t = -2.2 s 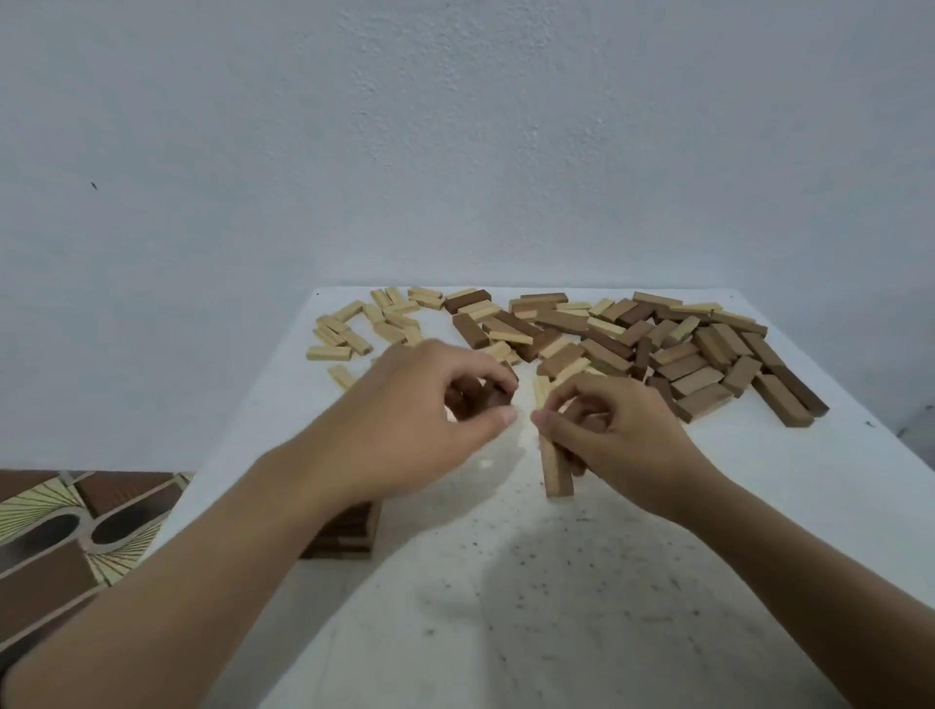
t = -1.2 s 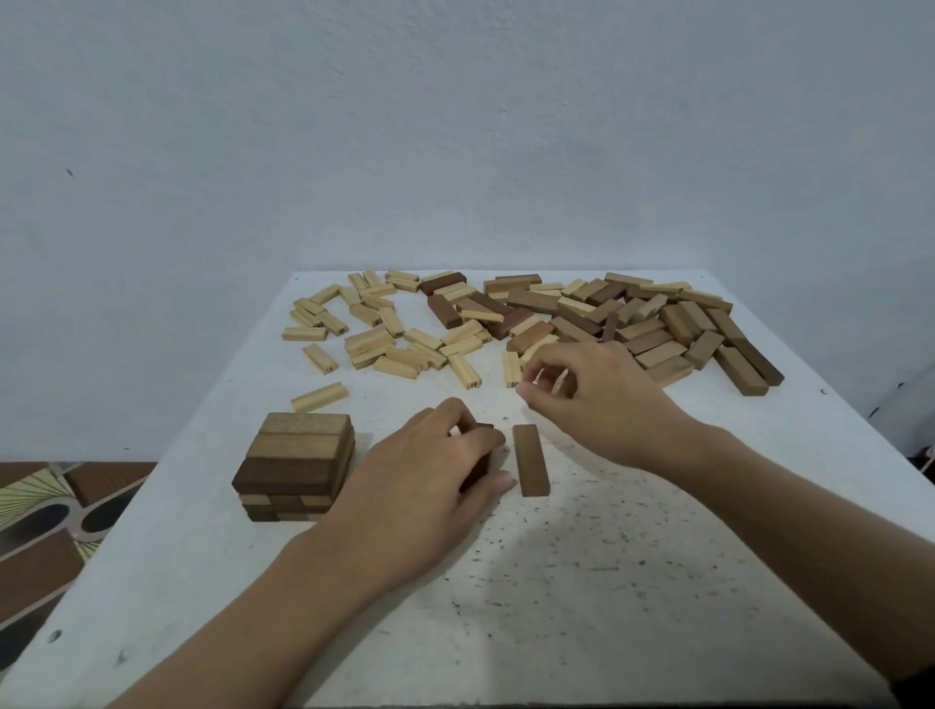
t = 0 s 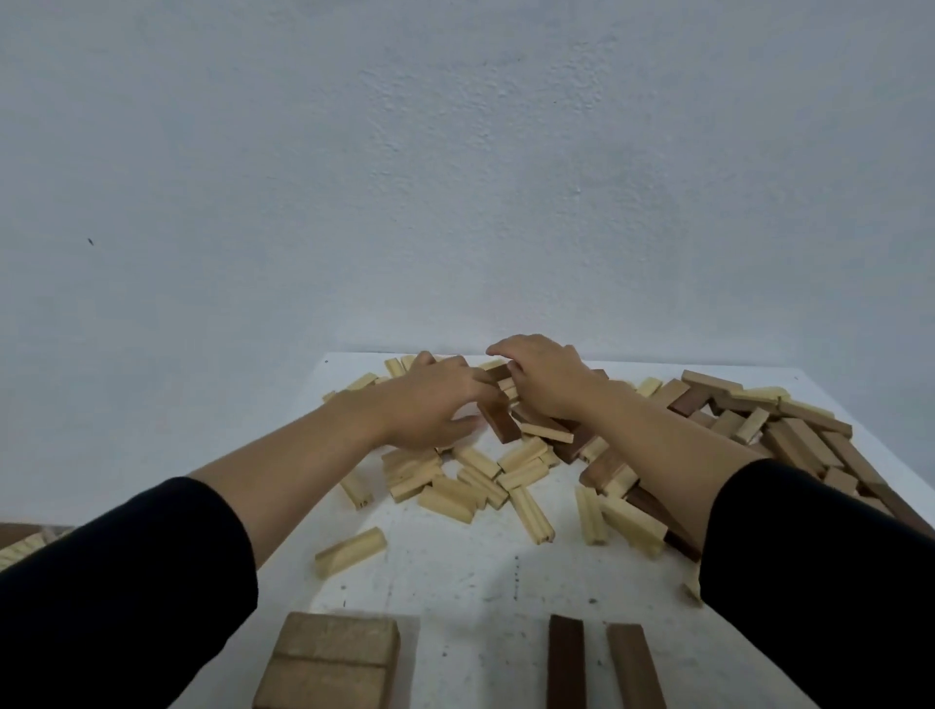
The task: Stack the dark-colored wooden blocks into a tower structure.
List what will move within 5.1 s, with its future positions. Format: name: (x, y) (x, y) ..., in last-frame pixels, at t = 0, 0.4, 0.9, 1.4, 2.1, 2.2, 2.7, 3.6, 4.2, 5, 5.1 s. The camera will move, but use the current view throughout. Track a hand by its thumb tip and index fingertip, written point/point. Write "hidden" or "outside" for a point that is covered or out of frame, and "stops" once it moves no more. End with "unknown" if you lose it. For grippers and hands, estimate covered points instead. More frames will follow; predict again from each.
light brown wooden block: (637, 670) (637, 670) (637, 670) (637, 670) (637, 670) (637, 670) (637, 682) (603, 672) (606, 679) stops
dark brown wooden block: (565, 664) (565, 664) (565, 664) (565, 664) (565, 664) (565, 664) (565, 664) (570, 678) (572, 684) stops
reddish brown wooden block: (498, 418) (480, 428) (457, 408) (474, 478) (505, 621) (519, 631) (532, 639) (538, 681) stops
dark brown wooden block: (495, 373) (494, 378) (491, 380) (537, 428) (664, 581) (662, 585) (656, 604) stops
left hand: (483, 417)/(502, 413) (482, 433)/(487, 417) (453, 415)/(455, 405) (479, 489)/(482, 466) (550, 639)/(551, 582) (563, 646)/(558, 590) outside/(566, 582) outside/(554, 623) outside/(554, 623) outside/(548, 646) outside/(550, 647)
right hand: (517, 360)/(488, 351) (498, 375)/(482, 371) (501, 378)/(489, 373) (541, 430)/(521, 411) (667, 580)/(649, 551) (665, 587)/(655, 553) outside/(585, 606) outside/(572, 617) outside/(571, 620) outside/(571, 638) outside/(570, 637)

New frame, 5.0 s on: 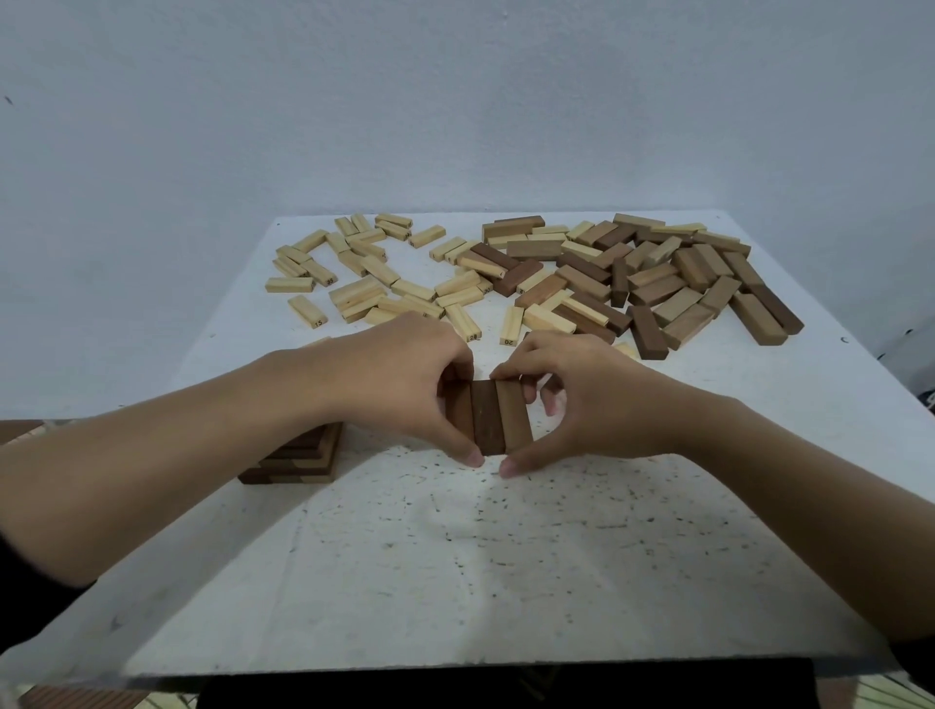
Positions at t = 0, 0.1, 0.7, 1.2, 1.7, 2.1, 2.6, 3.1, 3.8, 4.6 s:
light brown wooden block: (514, 415) (513, 414) (513, 394) (378, 345) (297, 388) (300, 396) (300, 401) (300, 401) (306, 403) (309, 404)
dark brown wooden block: (488, 417) (487, 416) (483, 393) (343, 345) (262, 389) (267, 398) (265, 405) stops
reddish brown wooden block: (460, 412) (459, 411) (455, 390) (309, 339) (233, 384) (238, 395) (240, 402) stops
left hand: (493, 457)/(467, 398) (491, 458)/(468, 398) (492, 447)/(473, 369) (328, 400)/(345, 325) (231, 444)/(276, 362) (235, 451)/(281, 365) (208, 450)/(268, 338) (242, 457)/(268, 347) (254, 451)/(275, 342) (235, 341)/(256, 310)
right hand: (493, 469)/(486, 391) (492, 462)/(484, 389) (484, 445)/(488, 379) (334, 396)/(376, 344) (254, 443)/(287, 375) (258, 454)/(290, 372) (265, 458)/(299, 327) (283, 467)/(305, 339) (285, 464)/(300, 345) (321, 358)/(329, 329)

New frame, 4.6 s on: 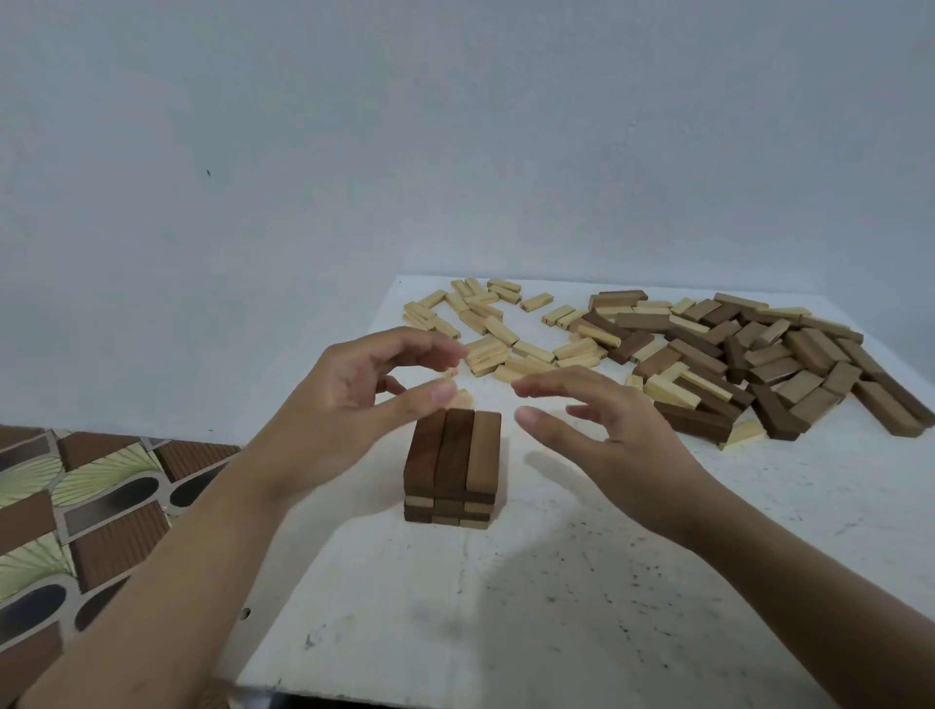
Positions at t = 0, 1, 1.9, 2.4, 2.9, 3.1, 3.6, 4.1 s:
dark brown wooden block: (692, 421) (692, 415) (671, 424) (650, 423) (649, 426) (648, 429) (646, 441) (641, 439)
dark brown wooden block: (710, 401) hidden (709, 397) (707, 399) (734, 380) (703, 414) (673, 439) (664, 434)
left hand: (455, 388)/(463, 362) (673, 432)/(680, 409) (674, 438)/(661, 416) (649, 429)/(651, 403) (647, 433)/(649, 402) (648, 437)/(652, 407) (679, 455)/(671, 413) (666, 452)/(667, 418)
right hand: (526, 409)/(507, 382) (701, 406)/(688, 403) (706, 399)/(687, 379) (701, 403)/(693, 392) (720, 383)/(714, 354) (687, 417)/(671, 383) (676, 401)/(656, 399) (738, 384)/(721, 377)

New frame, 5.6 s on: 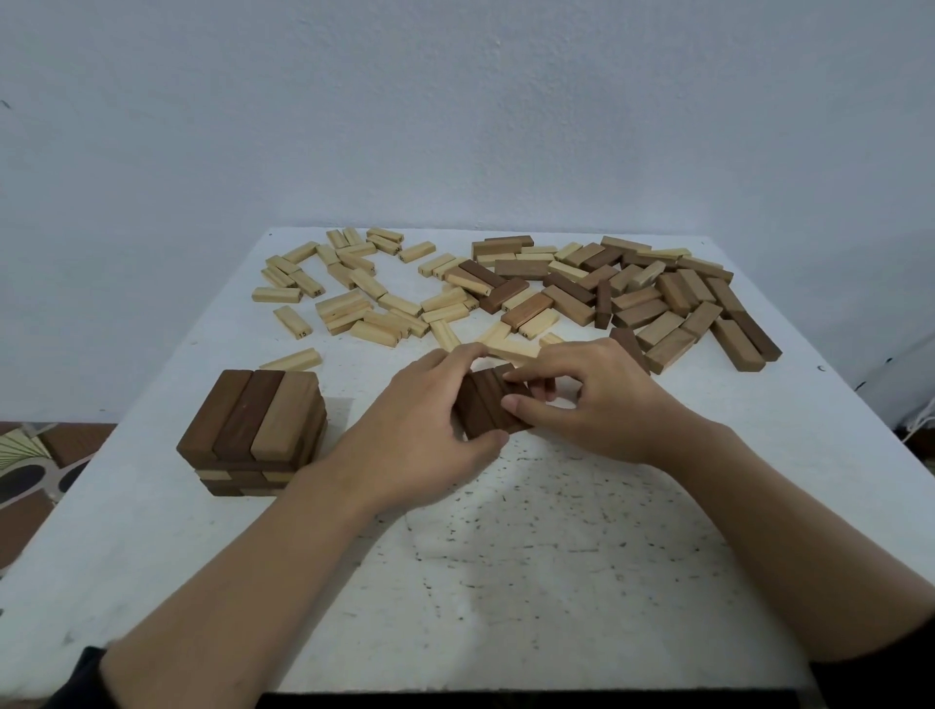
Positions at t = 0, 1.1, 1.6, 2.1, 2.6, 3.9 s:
dark brown wooden block: (473, 409) (471, 402) (511, 433) (508, 445) stops
dark brown wooden block: (497, 401) (496, 398) (507, 412) (504, 422) stops
dark brown wooden block: (517, 390) (521, 394) (503, 393) (501, 401) stops
left hand: (513, 429)/(500, 345) (512, 454)/(477, 330) (518, 445)/(493, 351) (511, 464)/(496, 393) (496, 458)/(462, 377) (491, 455)/(461, 381)
right hand: (507, 397)/(502, 379) (468, 426)/(512, 392) (521, 438)/(483, 391) (508, 446)/(502, 364) (521, 456)/(533, 386) (535, 451)/(533, 380)

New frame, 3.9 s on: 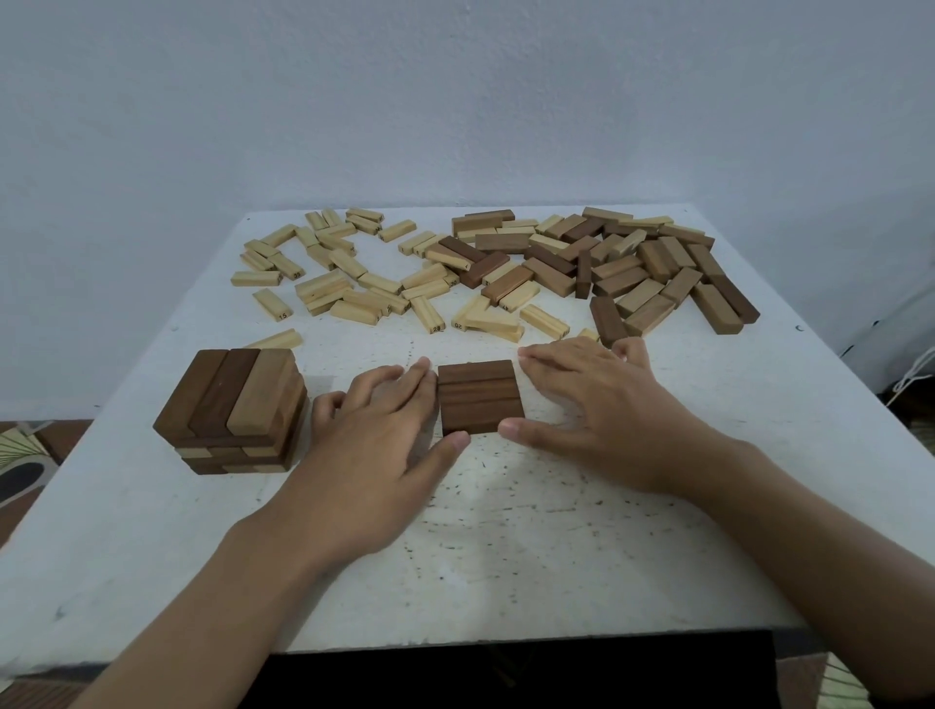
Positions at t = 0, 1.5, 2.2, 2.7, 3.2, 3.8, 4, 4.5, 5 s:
dark brown wooden block: (482, 417) (483, 417) (483, 416) (484, 415) (487, 421) (510, 375) (496, 351) (317, 330) (199, 385)
dark brown wooden block: (479, 392) (480, 393) (480, 392) (481, 392) (482, 397) (503, 348) (490, 316) (322, 293) (211, 353)
dark brown wooden block: (476, 371) (476, 373) (479, 372) (479, 371) (480, 376) (495, 326) (481, 291) (331, 266) (226, 328)
left hand: (468, 422)/(441, 354) (465, 427)/(450, 339) (465, 425)/(451, 340) (466, 425)/(452, 342) (471, 432)/(461, 350) (488, 395)/(484, 290) (463, 375)/(467, 244) (259, 354)/(279, 204) (157, 403)/(182, 277)
right hand: (511, 416)/(513, 351) (506, 429)/(499, 349) (510, 431)/(505, 346) (513, 431)/(500, 349) (518, 433)/(500, 360) (551, 374)/(528, 312) (544, 360)/(524, 280) (379, 349)/(378, 256) (242, 405)/(251, 306)

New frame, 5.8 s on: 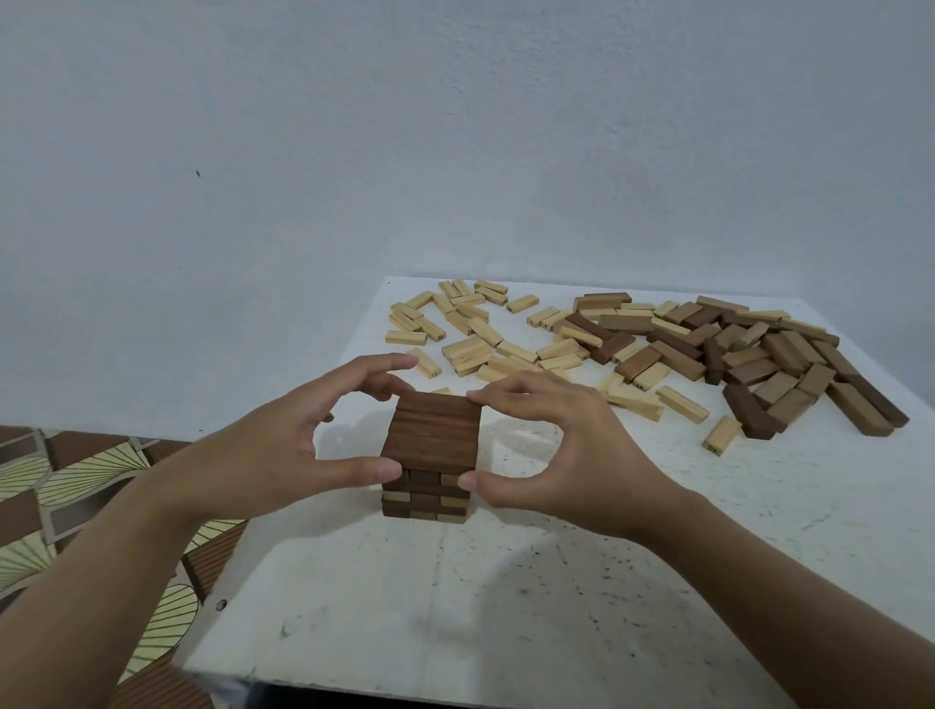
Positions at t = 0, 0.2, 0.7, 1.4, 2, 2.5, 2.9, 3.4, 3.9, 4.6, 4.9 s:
left hand: (394, 469)/(415, 363) (397, 474)/(405, 360) (393, 480)/(382, 396) (388, 465)/(397, 399) (390, 468)/(406, 400) (391, 469)/(400, 399) (391, 465)/(400, 401) (392, 472)/(400, 412) (370, 447)/(376, 384) (561, 384)/(581, 375) (655, 436)/(652, 394)
right hand: (459, 479)/(465, 397) (466, 459)/(475, 380) (468, 466)/(492, 388) (457, 472)/(478, 394) (455, 471)/(472, 396) (454, 472)/(474, 397) (452, 472)/(468, 396) (451, 471)/(473, 393) (469, 460)/(483, 387) (590, 398)/(583, 415) (660, 389)/(659, 399)

